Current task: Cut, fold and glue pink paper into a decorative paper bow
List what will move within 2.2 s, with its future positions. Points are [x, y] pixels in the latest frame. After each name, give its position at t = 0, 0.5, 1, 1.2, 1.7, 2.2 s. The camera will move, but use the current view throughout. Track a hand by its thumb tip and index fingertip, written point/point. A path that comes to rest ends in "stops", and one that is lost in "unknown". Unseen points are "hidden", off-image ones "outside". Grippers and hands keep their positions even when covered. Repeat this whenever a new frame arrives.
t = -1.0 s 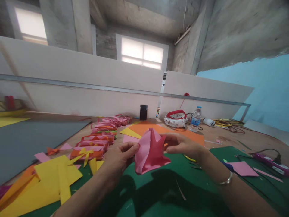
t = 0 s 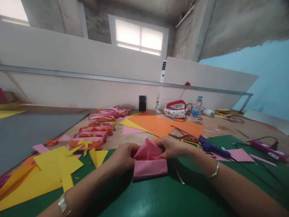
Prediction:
folded pink paper: [149, 161] [149, 160] [147, 159] [147, 160] [148, 160] [147, 169]
left hand: [143, 162]/[141, 162] [142, 161]/[142, 162] [138, 163]/[142, 160] [137, 165]/[142, 161] [143, 157]/[142, 155] [148, 152]/[142, 156]
right hand: [160, 160]/[161, 155] [160, 165]/[159, 159] [156, 162]/[158, 157] [155, 161]/[156, 156] [154, 155]/[155, 156] [206, 138]/[200, 135]

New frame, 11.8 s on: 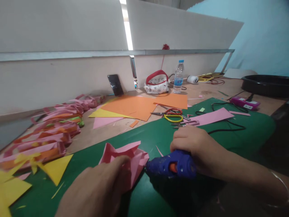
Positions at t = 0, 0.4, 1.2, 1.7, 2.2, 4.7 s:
folded pink paper: [127, 160] [122, 156] [121, 157] [121, 157] [120, 158] [113, 161]
blue hot glue gun: [173, 166] [155, 155] [152, 141] [158, 131] [163, 114] [121, 143]
left hand: [123, 173]/[127, 173] [124, 169]/[120, 178] [120, 176]/[121, 185] [122, 176]/[124, 186] [127, 178]/[141, 168] [137, 212]/[120, 178]
right hand: [178, 158]/[177, 157] [162, 153]/[166, 151] [163, 144]/[163, 143] [168, 133]/[166, 133] [166, 122]/[164, 119] [130, 139]/[134, 137]

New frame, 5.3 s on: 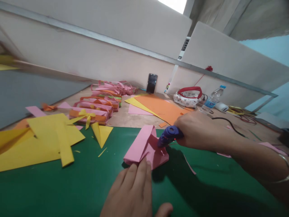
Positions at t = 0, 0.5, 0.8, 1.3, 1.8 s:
blue hot glue gun: [169, 136] [162, 133] [162, 132] [178, 135] [165, 132]
left hand: [162, 201]/[150, 165] [162, 202]/[150, 167] [161, 202]/[149, 167] [165, 202]/[150, 164] [167, 204]/[149, 166]
right hand: [177, 137]/[182, 136] [172, 135]/[175, 134] [172, 135]/[176, 133] [190, 135]/[192, 135] [176, 135]/[179, 134]

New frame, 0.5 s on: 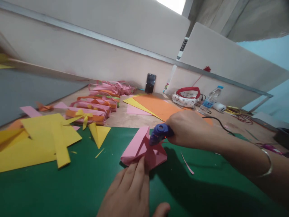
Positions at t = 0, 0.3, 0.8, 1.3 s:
blue hot glue gun: [160, 133] [161, 132] [177, 135] [163, 132]
right hand: [170, 135]/[174, 134] [170, 135]/[174, 133] [188, 135]/[190, 135] [174, 135]/[177, 134]

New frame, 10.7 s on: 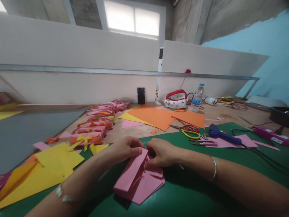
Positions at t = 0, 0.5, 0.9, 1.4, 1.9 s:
folded pink paper: [140, 177] [137, 177] [143, 155] [149, 135] [149, 142]
blue hot glue gun: [222, 134] [222, 134] [222, 134] [222, 134] [217, 133]
left hand: [143, 151]/[144, 152] [143, 154]/[144, 154] [139, 138]/[137, 138] [139, 128]/[139, 131] [144, 139]/[143, 134]
right hand: [146, 167]/[150, 157] [142, 171]/[148, 162] [155, 125]/[157, 128] [151, 128]/[152, 132] [222, 137]/[217, 134]

